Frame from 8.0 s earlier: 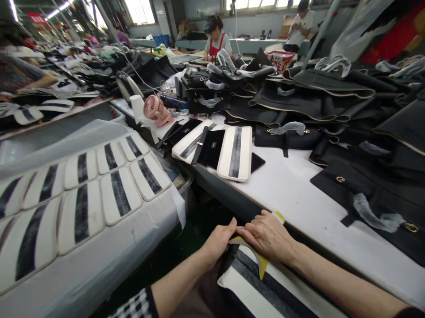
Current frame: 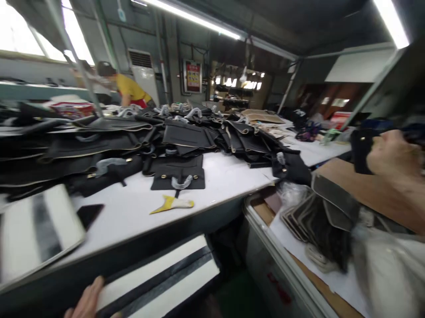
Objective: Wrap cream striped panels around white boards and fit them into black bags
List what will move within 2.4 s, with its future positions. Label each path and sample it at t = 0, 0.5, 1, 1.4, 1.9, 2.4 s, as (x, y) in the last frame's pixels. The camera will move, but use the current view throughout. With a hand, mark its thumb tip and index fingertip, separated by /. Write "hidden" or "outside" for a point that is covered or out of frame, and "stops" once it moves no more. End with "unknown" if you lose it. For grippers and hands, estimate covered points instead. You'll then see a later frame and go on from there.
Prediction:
black bag with cream striped base: hidden (151, 296) (143, 265) hidden hidden hidden
black panel with metal studs: (367, 150) (280, 213) (150, 307) (153, 287) stops

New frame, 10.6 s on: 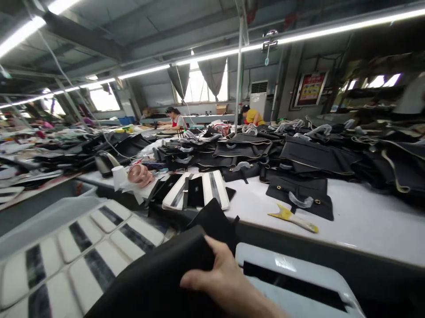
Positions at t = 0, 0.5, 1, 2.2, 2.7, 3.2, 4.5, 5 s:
black bag with cream striped base: (166, 274) (194, 303) (191, 300) hidden (221, 274) (211, 296) (225, 262) (206, 262)
black panel with metal studs: hidden outside outside outside outside outside (208, 317) outside
right hand: (187, 263)/(190, 240) outside/(197, 276) (179, 307)/(185, 288) (209, 274)/(204, 254) (218, 291)/(210, 303) outside (225, 278)/(231, 294) unknown

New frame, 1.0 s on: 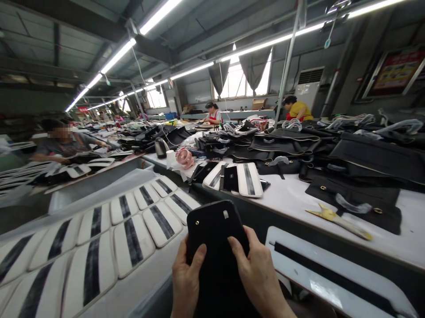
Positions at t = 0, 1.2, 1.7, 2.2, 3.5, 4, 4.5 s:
black bag with cream striped base: (239, 238) hidden (261, 233) (251, 247) (263, 230) (247, 224) (231, 219)
black panel with metal studs: (215, 258) (245, 263) (249, 272) (256, 278) (248, 259) (232, 256) (241, 262)
left hand: (203, 245)/(197, 231) (227, 211)/(243, 222) (255, 230)/(261, 220) (254, 221)/(258, 221) (244, 224)/(243, 219) (243, 232)/(241, 225) (205, 273)/(208, 255)
right hand: (233, 237)/(234, 231) (250, 233)/(246, 218) (259, 242)/(253, 246) (280, 290)/(271, 276) (263, 240)/(267, 253) unknown

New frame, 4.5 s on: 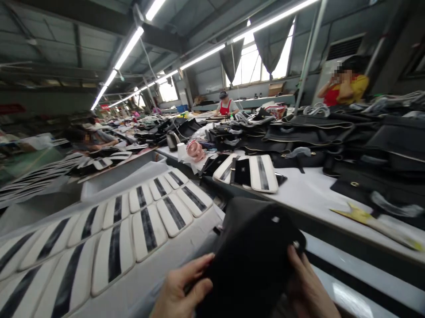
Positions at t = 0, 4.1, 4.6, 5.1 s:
left hand: (212, 274)/(216, 254) outside (314, 232)/(313, 231) (269, 206)/(274, 207)

